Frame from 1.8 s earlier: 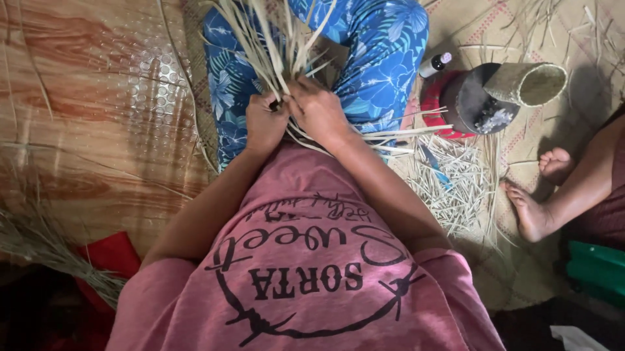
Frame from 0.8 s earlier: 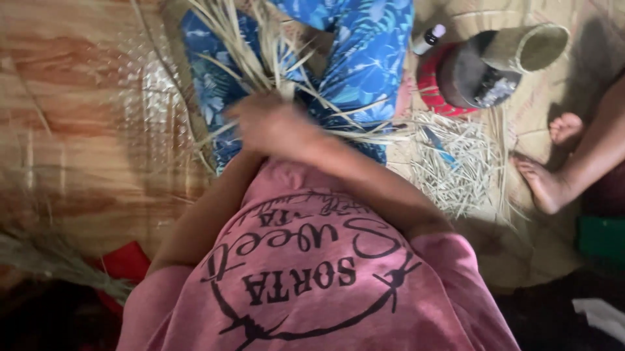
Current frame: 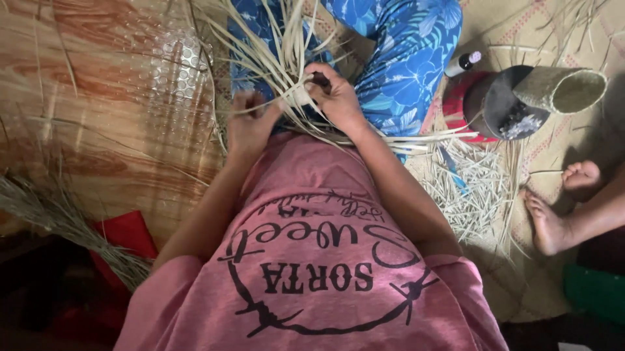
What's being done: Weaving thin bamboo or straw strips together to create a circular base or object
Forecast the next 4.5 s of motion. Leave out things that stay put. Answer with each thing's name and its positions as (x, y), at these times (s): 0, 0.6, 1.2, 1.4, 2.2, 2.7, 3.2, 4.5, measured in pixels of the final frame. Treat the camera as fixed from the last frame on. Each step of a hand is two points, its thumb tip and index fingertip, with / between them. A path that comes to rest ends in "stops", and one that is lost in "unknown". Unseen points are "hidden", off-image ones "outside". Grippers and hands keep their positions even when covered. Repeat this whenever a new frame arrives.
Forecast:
unfinished straw weaving with loose strips: (297, 95) (301, 95) (308, 94) (307, 96) (301, 94) (291, 95) (282, 97) (287, 102)
woven straw cup: (561, 91) (561, 91) (572, 98) (574, 71) hidden hidden hidden hidden
left hand: (282, 110)/(267, 105) (287, 110)/(276, 99) (286, 106)/(288, 102) (289, 105)/(289, 101) (282, 107)/(285, 105) (273, 102)/(278, 97) (274, 100)/(276, 100) (276, 103)/(280, 102)
right hand: (308, 90)/(305, 73) (309, 89)/(310, 72) (539, 111)/(551, 103) (525, 108)/(543, 90) (374, 42)/(371, 21) (311, 112)/(302, 84) (281, 95)/(276, 86) (285, 87)/(272, 95)

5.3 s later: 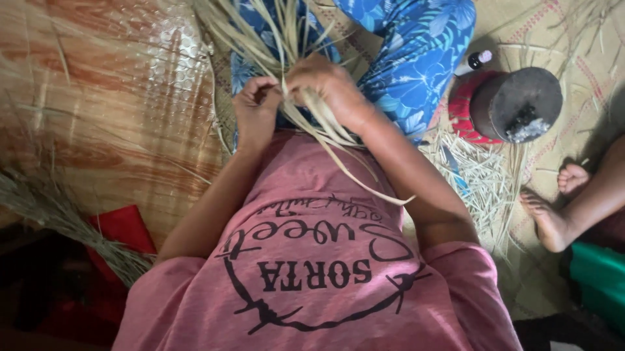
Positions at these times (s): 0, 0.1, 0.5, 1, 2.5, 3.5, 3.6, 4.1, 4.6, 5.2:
unfinished straw weaving with loose strips: (291, 93) (290, 92) (289, 83) (292, 84) (290, 99) (301, 95) (298, 99) (294, 98) (295, 100) (298, 104)
left hand: (280, 93)/(281, 85) (278, 91)/(282, 88) (288, 96)/(292, 90) (279, 87)/(281, 94) (283, 90)/(286, 107) (286, 97)/(291, 92) (286, 97)/(291, 89) (289, 91)/(287, 82) (288, 84)/(291, 85) (295, 88)/(295, 106)
right hand: (289, 93)/(287, 98) (299, 97)/(289, 98) (291, 78)/(270, 66) (283, 72)/(278, 43) (296, 97)/(292, 101) outside/(302, 8) (308, 37)/(304, 46) (292, 77)/(295, 75) (298, 94)/(299, 91) (289, 117)/(290, 91)

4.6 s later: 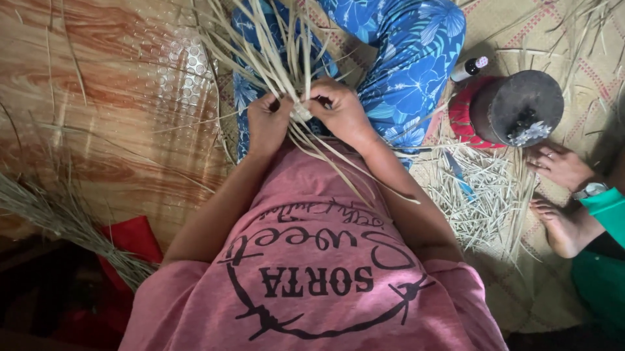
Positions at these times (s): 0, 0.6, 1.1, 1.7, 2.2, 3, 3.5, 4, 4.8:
unfinished straw weaving with loose strips: (300, 108) (302, 113) (311, 112) (314, 115) (304, 112) (303, 107) (311, 112) (297, 111) (309, 88)
bundle of long straw strips: hidden hidden hidden hidden outside outside outside outside (574, 6)
left hand: (293, 93)/(296, 94) (299, 97)/(300, 114) (309, 103)/(308, 102) (305, 111)/(299, 110) (294, 104)/(296, 108) (292, 99)/(296, 101) (297, 101)/(301, 101) (283, 99)/(281, 111) (302, 82)/(298, 99)
right hand: (302, 103)/(304, 100) (294, 125)/(294, 100) (508, 121)/(552, 101) outside outside outside outside (623, 80)/outside (310, 106)/(325, 72)

